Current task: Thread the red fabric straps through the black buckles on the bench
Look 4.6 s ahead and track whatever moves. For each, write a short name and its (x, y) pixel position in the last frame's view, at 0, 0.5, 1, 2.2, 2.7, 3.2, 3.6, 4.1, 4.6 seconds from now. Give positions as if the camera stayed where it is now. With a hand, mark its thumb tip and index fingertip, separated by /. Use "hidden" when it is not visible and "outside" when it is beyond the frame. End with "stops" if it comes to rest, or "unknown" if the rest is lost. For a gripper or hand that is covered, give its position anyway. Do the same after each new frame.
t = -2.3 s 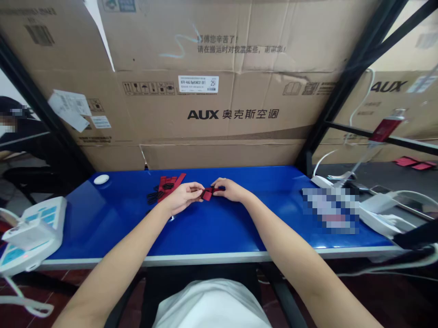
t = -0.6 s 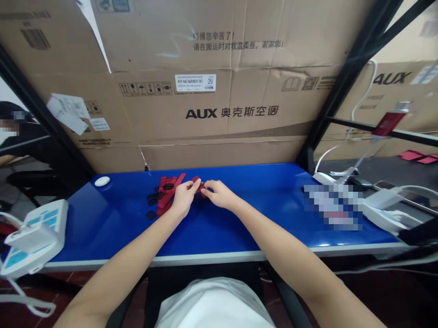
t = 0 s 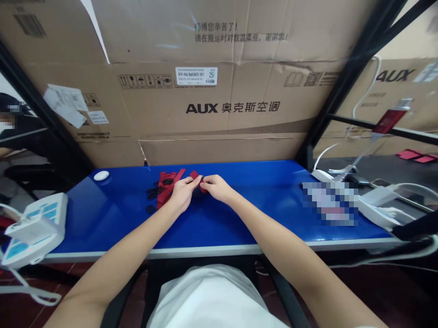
red fabric strap with black buckles: (200, 182) (199, 181) (199, 180) (202, 187) (209, 188) (206, 184) stops
left hand: (203, 178)/(199, 183) (198, 174)/(198, 175) (203, 178)/(202, 178) (194, 188)/(199, 185) (206, 199)/(213, 194) (206, 196)/(201, 182) (206, 195)/(200, 184) unknown
right hand: (201, 183)/(207, 190) (198, 180)/(204, 183) (202, 176)/(207, 174) (204, 190)/(203, 186) (212, 188)/(211, 175) (212, 191)/(216, 179) unknown

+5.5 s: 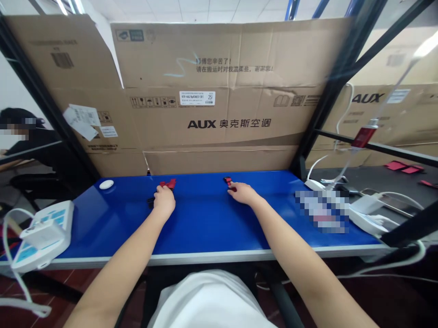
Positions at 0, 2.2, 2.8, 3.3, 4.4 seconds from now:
red fabric strap with black buckles: (229, 183) (246, 179) stops
red fabric strap: hidden (220, 203) (211, 198) (213, 193) (226, 207)
black plastic buckle: hidden hidden (184, 193) (198, 192) (211, 190)
left hand: (169, 195)/(165, 191) (157, 189)/(158, 189) (187, 185)/(185, 186) (200, 186)/(200, 186) (211, 193)/(211, 193)
right hand: (229, 191)/(228, 187) (242, 200)/(238, 200) (210, 203)/(207, 200) (209, 192)/(209, 193) (212, 189)/(215, 192)

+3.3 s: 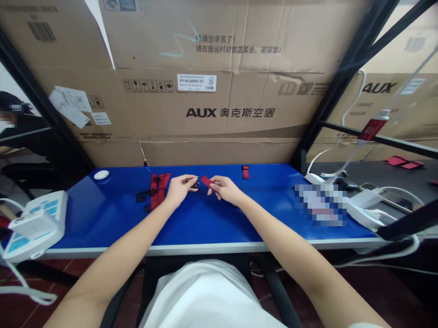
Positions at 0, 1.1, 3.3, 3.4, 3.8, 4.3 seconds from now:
red fabric strap: (211, 185) (224, 200) (230, 192) (231, 192) (228, 193) (208, 192)
black plastic buckle: (196, 184) (209, 182) (228, 193) (229, 193) (229, 196) hidden
black plastic buckle: hidden (147, 208) hidden hidden (175, 184) (203, 187)
left hand: (198, 178)/(197, 178) (209, 185)/(209, 185) unknown
right hand: (207, 184)/(208, 185) (210, 181)/(213, 184) (222, 170)/(226, 169) (223, 169)/(227, 168) (216, 173)/(219, 173) (205, 186)/(206, 188)

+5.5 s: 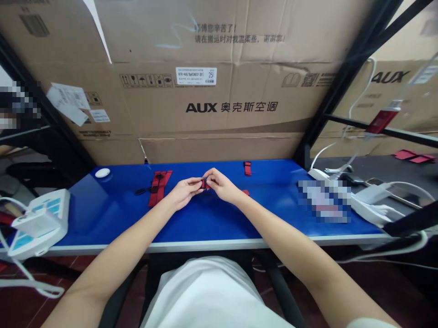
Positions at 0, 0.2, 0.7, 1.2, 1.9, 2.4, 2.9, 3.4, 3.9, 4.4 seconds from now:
black plastic buckle: hidden hidden hidden hidden (212, 173) (222, 178) (224, 184) hidden hidden hidden
black plastic buckle: (203, 183) (203, 182) (207, 187) (206, 185) (205, 183) (194, 180) (190, 182) (202, 178) hidden hidden
left hand: (203, 184)/(203, 179) (203, 185)/(204, 179) (207, 189)/(206, 184) (208, 189)/(207, 184) (206, 185)/(205, 181) (193, 179)/(193, 175) (191, 179)/(189, 178) (201, 174)/(199, 176) (204, 177)/(205, 173) (204, 178)/(205, 176)
right hand: (208, 181)/(205, 179) (208, 182)/(203, 178) (209, 186)/(211, 187) (209, 186)/(211, 188) (206, 189)/(207, 174) (219, 184)/(217, 178) (224, 185)/(229, 184) (205, 185)/(205, 186) (203, 179)/(206, 185) (203, 179)/(207, 185)

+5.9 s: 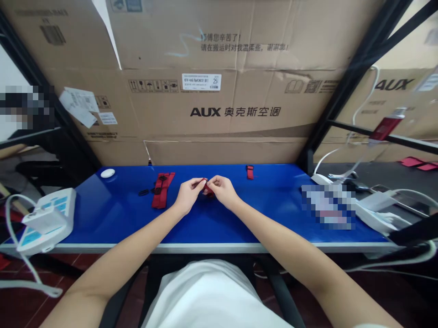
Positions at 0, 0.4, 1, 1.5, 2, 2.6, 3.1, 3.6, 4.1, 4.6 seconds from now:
left hand: (206, 182)/(207, 179) (205, 181)/(204, 177) (202, 181)/(200, 179) (202, 181)/(202, 178) (202, 189)/(203, 188) (209, 193)/(210, 193) (202, 192)/(202, 185) (204, 197)/(208, 186) (206, 195)/(205, 183) (205, 195)/(201, 184)
right hand: (205, 182)/(210, 185) (204, 181)/(211, 184) (204, 188)/(203, 180) (202, 188)/(202, 180) (213, 186)/(208, 181) (218, 187)/(217, 183) (216, 189)/(215, 181) (212, 194)/(214, 182) (209, 196)/(214, 179) (208, 194)/(213, 181)

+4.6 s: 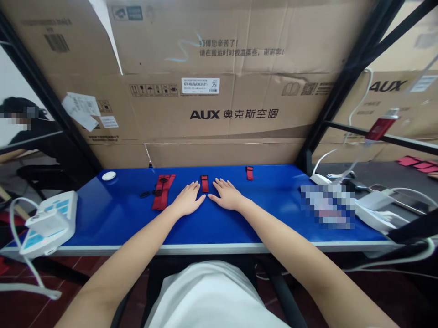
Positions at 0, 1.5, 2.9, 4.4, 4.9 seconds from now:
red fabric strap: (205, 184) (205, 180) (242, 171) stops
black plastic buckle: (204, 178) (204, 176) (241, 166) stops
red fabric strap: hidden hidden (206, 184) (221, 190) (221, 189)
left hand: (205, 196)/(201, 185) (175, 188)/(165, 184) (201, 188)/(198, 182) (169, 178)/(163, 178) (169, 178)/(166, 180)
right hand: (208, 195)/(213, 182) (208, 196)/(203, 187) (214, 187)/(215, 185) (202, 193)/(203, 189) (201, 193)/(201, 192)

